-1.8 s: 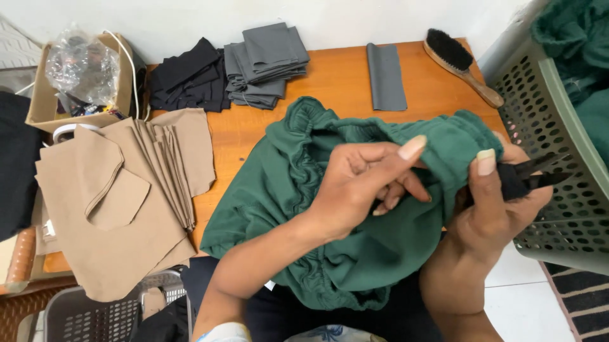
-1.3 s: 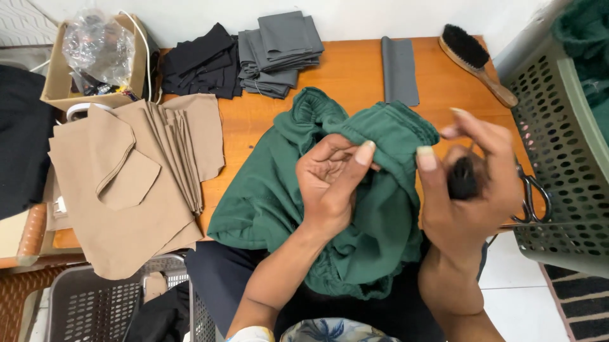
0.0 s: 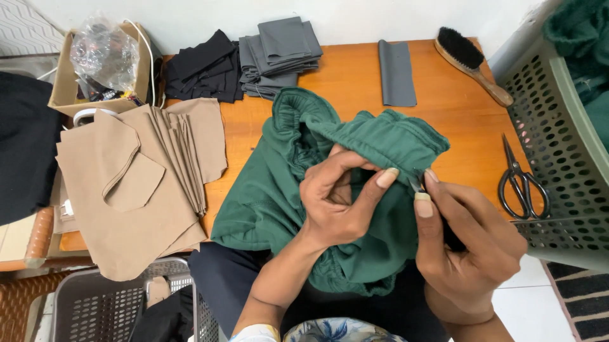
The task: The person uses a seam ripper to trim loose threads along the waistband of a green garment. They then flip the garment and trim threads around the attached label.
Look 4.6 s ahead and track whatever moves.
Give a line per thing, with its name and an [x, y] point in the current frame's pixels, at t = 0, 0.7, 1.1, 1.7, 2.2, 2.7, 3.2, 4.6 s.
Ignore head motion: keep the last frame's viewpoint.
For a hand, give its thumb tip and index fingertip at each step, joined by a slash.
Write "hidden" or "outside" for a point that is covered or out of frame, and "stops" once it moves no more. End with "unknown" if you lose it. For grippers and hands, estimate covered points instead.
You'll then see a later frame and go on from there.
green garment with elastic waistband: [328, 190] [328, 195] [326, 196] [328, 197] [329, 199] [334, 202] [334, 202] [317, 146]
black thread snips: [442, 217] [441, 221] [440, 216] [441, 208] [451, 222] [438, 208] [488, 196] outside
left hand: [389, 174]/[377, 166] [392, 181]/[381, 173] [391, 185]/[380, 173] [394, 186]/[381, 179] [384, 183]/[367, 165] [375, 177]/[367, 168] [371, 166]/[361, 162] outside
right hand: [426, 196]/[427, 181] [425, 202]/[429, 185] [425, 199]/[427, 185] [424, 198]/[425, 184] [435, 217]/[442, 193] [404, 186]/[413, 173] [462, 161]/[460, 173] outside

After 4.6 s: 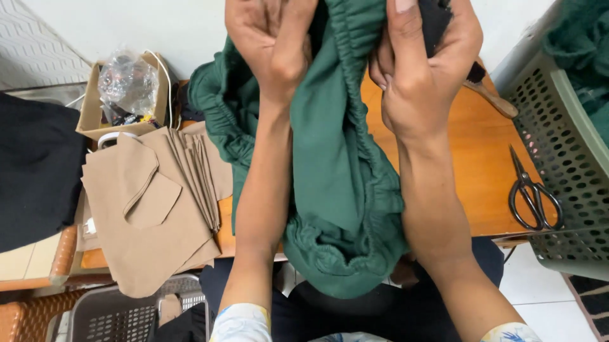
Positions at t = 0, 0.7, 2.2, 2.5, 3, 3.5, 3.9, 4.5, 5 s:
green garment with elastic waistband: [328, 161] [319, 182] [337, 202] [336, 199] stops
black thread snips: [435, 21] [447, 113] [444, 166] [446, 192] [422, 183] [420, 185] [421, 186] [428, 190] [431, 189]
left hand: outside [357, 164]/[376, 116] [362, 164]/[363, 151] [365, 166]/[364, 152] [372, 168]/[365, 157] [369, 171]/[366, 161] [367, 172]/[370, 164] [366, 171]/[371, 166] [371, 173]/[367, 168]
right hand: outside [421, 117]/[412, 124] [413, 154]/[417, 146] [427, 188]/[439, 149] [409, 178]/[414, 147] [409, 180]/[416, 154] [406, 184]/[416, 159] [409, 187]/[421, 160] [415, 181]/[425, 159]

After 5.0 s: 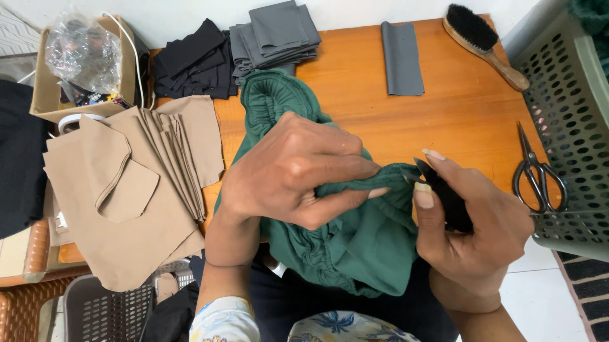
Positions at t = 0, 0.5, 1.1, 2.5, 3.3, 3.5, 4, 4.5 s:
black thread snips: [445, 197] [452, 203] [442, 206] [440, 203] [439, 203] [439, 203] [446, 206] [436, 209]
left hand: [376, 185]/[370, 175] [379, 180]/[368, 174] [374, 201]/[367, 191] stops
right hand: [427, 186]/[439, 159] [430, 194]/[445, 168] [428, 207]/[428, 187] [426, 202]/[429, 188] [425, 200]/[428, 185] [427, 206]/[426, 190] [431, 202]/[432, 189] [422, 212]/[421, 189]

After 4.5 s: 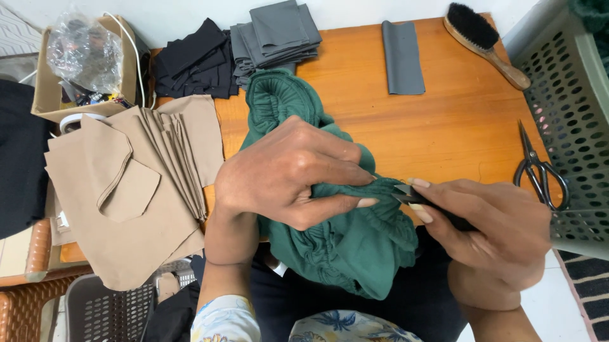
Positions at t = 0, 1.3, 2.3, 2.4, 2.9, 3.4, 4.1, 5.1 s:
black thread snips: [437, 207] [433, 209] [433, 211] [430, 209] [425, 208] [438, 206] [403, 219] [432, 192]
left hand: [376, 202]/[367, 190] [372, 218]/[370, 202] [369, 216]/[368, 200] [371, 215]/[366, 202] [371, 215]/[364, 203] [369, 209]/[369, 198] [355, 198]/[353, 188] [386, 188]/[385, 159]
right hand: [423, 210]/[422, 187] [417, 217]/[412, 194] [417, 221]/[413, 193] [413, 218]/[412, 192] [406, 214]/[408, 189] [419, 207]/[411, 182] [369, 197]/[372, 179] [414, 163]/[404, 169]

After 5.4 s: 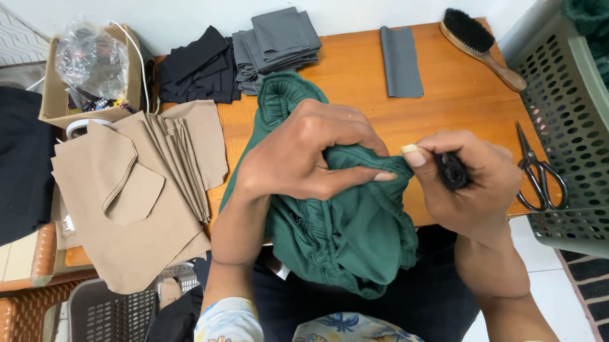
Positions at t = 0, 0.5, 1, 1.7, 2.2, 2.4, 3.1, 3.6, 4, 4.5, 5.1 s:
black thread snips: [451, 171] [461, 193] [445, 181] [441, 183] [443, 184] [444, 185] [443, 185] [443, 183] [434, 178] [439, 182] [481, 165]
left hand: [390, 178]/[385, 160] [392, 180]/[385, 160] [391, 181]/[383, 162] [387, 188]/[384, 168] [388, 189]/[388, 167] [387, 190]/[386, 168] [387, 190]/[386, 168] [382, 194]/[385, 173] [377, 196]/[386, 174] [380, 197]/[389, 176] [384, 195]/[388, 173]
right hand: [407, 154]/[419, 151] [438, 193]/[435, 162] [416, 185]/[416, 169] [412, 188]/[414, 174] [415, 193]/[414, 178] [416, 189]/[414, 178] [412, 189]/[412, 180] [415, 194]/[413, 174] [409, 191]/[403, 176] [409, 190]/[405, 178] [457, 149]/[462, 125]

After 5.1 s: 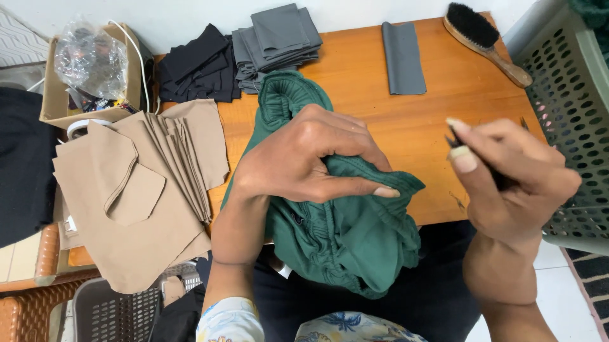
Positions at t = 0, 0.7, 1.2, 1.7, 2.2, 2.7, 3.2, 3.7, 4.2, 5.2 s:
black thread snips: [483, 165] [461, 161] [485, 164] [490, 168] [472, 179] [446, 189] [443, 189] [439, 189] [435, 187] [455, 201]
left hand: [384, 197]/[388, 174] [380, 169]/[383, 146] [391, 185]/[398, 157] [393, 192]/[400, 155] [378, 174]/[378, 150] [380, 177]/[381, 151] [381, 176]/[381, 152] [379, 178]/[380, 153] [377, 182]/[380, 156] [381, 175]/[378, 152]
right hand: [460, 149]/[464, 125] [417, 169]/[423, 153] [447, 168]/[446, 167] [445, 168]/[449, 165] [452, 194]/[461, 130] [420, 182]/[437, 161] [416, 179]/[435, 160] [412, 184]/[430, 162] [411, 180]/[426, 160] [387, 196]/[423, 164]

